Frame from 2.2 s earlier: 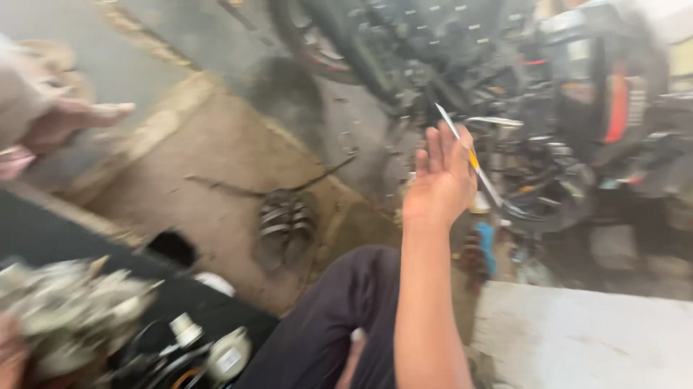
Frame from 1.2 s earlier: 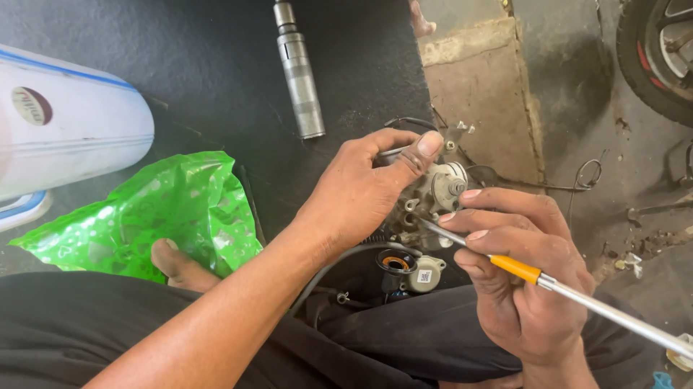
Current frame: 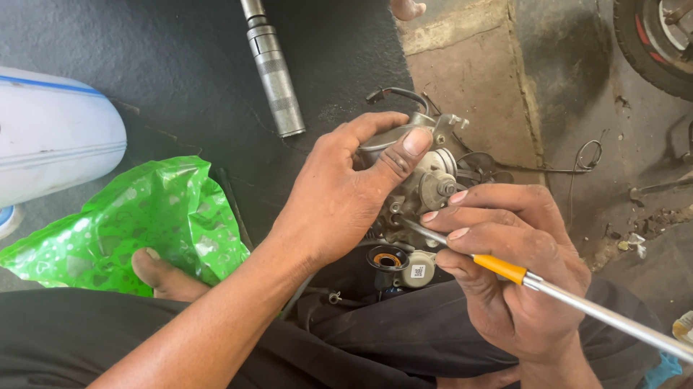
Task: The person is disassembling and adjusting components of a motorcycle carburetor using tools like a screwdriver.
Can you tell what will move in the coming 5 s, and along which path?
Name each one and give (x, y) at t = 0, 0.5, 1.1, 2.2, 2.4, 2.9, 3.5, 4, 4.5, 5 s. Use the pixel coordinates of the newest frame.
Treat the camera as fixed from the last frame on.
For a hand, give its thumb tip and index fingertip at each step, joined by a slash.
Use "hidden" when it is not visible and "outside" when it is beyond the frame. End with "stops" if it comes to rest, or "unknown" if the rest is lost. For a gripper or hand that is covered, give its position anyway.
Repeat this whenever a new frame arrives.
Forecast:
metal carburetor body: (420, 173) (424, 172) (422, 181) (398, 112) (384, 96) (378, 116) (374, 97) (375, 110) (383, 140) (382, 141)
screwdriver shaft with orange sleeve: (499, 268) (502, 277) (630, 182) (413, 199) (413, 199) (413, 199) (413, 199) (413, 199) hidden hidden
black solenoid with cable and white connector: (401, 243) (401, 243) (401, 243) (401, 243) (401, 243) (401, 243) (397, 265) (437, 267) (467, 276) (449, 287)
left hand: (424, 138)/(406, 126) (427, 139)/(408, 126) (420, 138)/(412, 128) (398, 114)/(373, 44) (406, 92)/(350, 26) (392, 114)/(340, 47) (376, 96)/(319, 39) (385, 111)/(312, 18) (399, 143)/(359, 75) (403, 136)/(361, 79)
right hand: (435, 254)/(464, 231) (434, 257)/(459, 239) (622, 200)/(614, 193) (416, 173)/(422, 155) (434, 155)/(437, 143) (427, 224)/(430, 209) (383, 232)/(383, 208) (415, 237)/(418, 205) (413, 244)/(440, 202) (403, 241)/(430, 211)

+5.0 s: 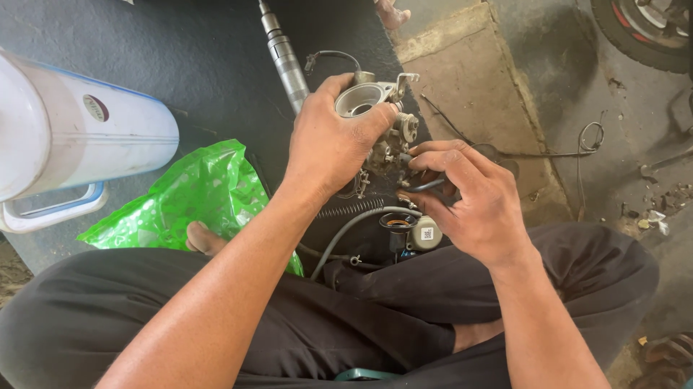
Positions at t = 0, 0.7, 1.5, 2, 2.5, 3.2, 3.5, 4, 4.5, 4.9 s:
metal carburetor body: (377, 121) (380, 117) (408, 135) (400, 119) (395, 121) (394, 120) (392, 116) (390, 117) (391, 119) (385, 114)
black solenoid with cable and white connector: (418, 176) (417, 171) (539, 191) (437, 200) (434, 195) (440, 187) (464, 168) (450, 164) (442, 159) (436, 153)
left hand: (390, 110)/(357, 79) (398, 114)/(347, 74) (400, 130)/(390, 83) (413, 130)/(381, 66) (409, 131)/(372, 68) (409, 128)/(362, 65) (409, 123)/(359, 61) (407, 118)/(359, 66) (411, 121)/(355, 66) (411, 118)/(342, 73)
right hand: (402, 195)/(418, 162) (427, 194)/(417, 157) (512, 209)/(541, 170) (443, 216)/(448, 189) (435, 200)/(444, 182) (442, 196)/(458, 174) (460, 181)/(472, 168) (455, 177)/(462, 168) (435, 174)/(445, 164) (431, 161)/(438, 155)

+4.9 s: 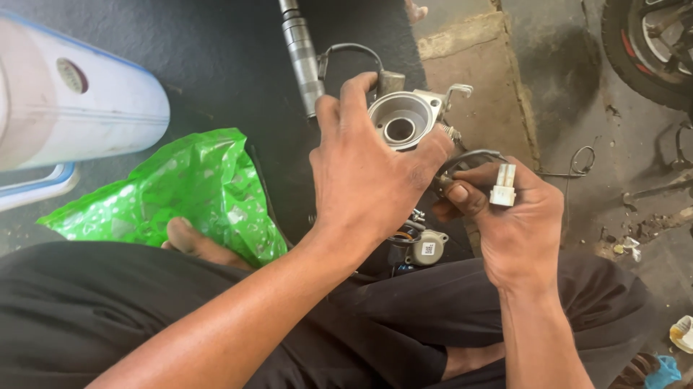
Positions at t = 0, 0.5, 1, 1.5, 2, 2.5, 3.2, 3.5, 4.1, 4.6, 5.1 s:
metal carburetor body: (412, 130) (425, 136) (445, 144) (456, 152) (495, 254) (518, 297) (492, 282) (481, 275) (489, 267) (482, 266) (482, 265)
black solenoid with cable and white connector: (457, 175) (452, 178) (458, 199) (474, 212) (480, 346) hidden hidden hidden hidden hidden hidden
left hand: (442, 139)/(368, 76) (432, 132)/(391, 79) (454, 165)/(413, 82) (474, 226)/(434, 77) (465, 321)/(533, 143) (510, 308)/(587, 259) (432, 301)/(588, 218) (439, 307)/(537, 214) (503, 304)/(568, 215) (470, 306)/(545, 219) (497, 290)/(539, 203)
right hand: (453, 184)/(458, 178) (491, 211)/(494, 173) (483, 206)/(460, 132) (508, 241)/(476, 141) (491, 332)/(529, 190) (479, 297)/(512, 218) (465, 287)/(525, 207) (445, 293)/(512, 211) (495, 264)/(484, 219) (454, 279)/(495, 214) (468, 295)/(502, 218)

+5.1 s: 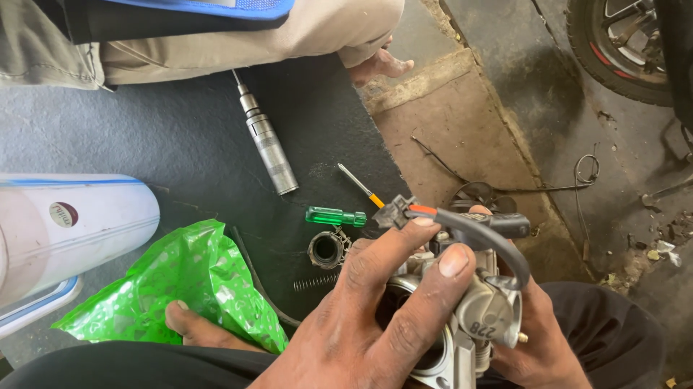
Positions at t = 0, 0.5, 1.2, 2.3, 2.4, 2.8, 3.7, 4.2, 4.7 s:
metal carburetor body: (460, 308) (465, 305) (405, 185) (404, 184) (403, 184) (409, 176) (374, 178) (373, 172) (373, 160)
black solenoid with cable and white connector: hidden hidden (422, 230) (419, 237) (418, 237) (431, 232) (403, 215) (406, 219) (413, 202)
small metal screw: hidden hidden hidden hidden hidden hidden (405, 260) (400, 250) (439, 278)
left hand: (449, 346)/(469, 262) (451, 343)/(457, 236) (407, 224)/(375, 141) (381, 224)/(375, 138) (383, 219)/(373, 136) (406, 232)/(370, 131) (333, 171)/(339, 130) (354, 160)/(348, 127) (371, 154)/(345, 125)
right hand: (469, 331)/(490, 250) (470, 338)/(486, 236) (455, 237)/(419, 195) (434, 229)/(419, 182) (432, 229)/(419, 182) (442, 226)/(425, 185) (422, 262)/(413, 252) (411, 260)/(408, 246) (435, 297)/(437, 266)

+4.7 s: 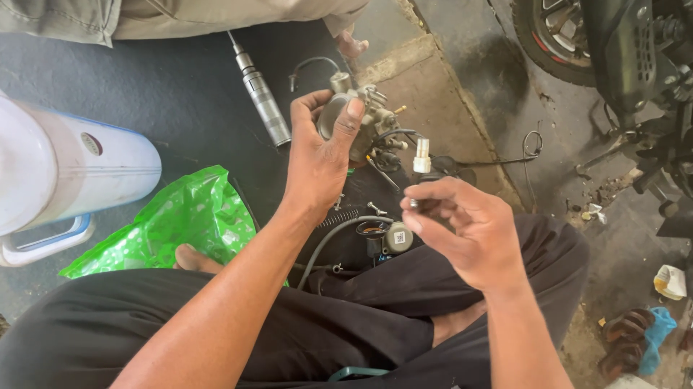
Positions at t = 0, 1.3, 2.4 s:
left hand: (359, 106)/(332, 96) (361, 119)/(326, 110) (364, 113)/(328, 107)
right hand: (412, 220)/(411, 195) (392, 179)/(387, 158) (388, 175)/(390, 150)

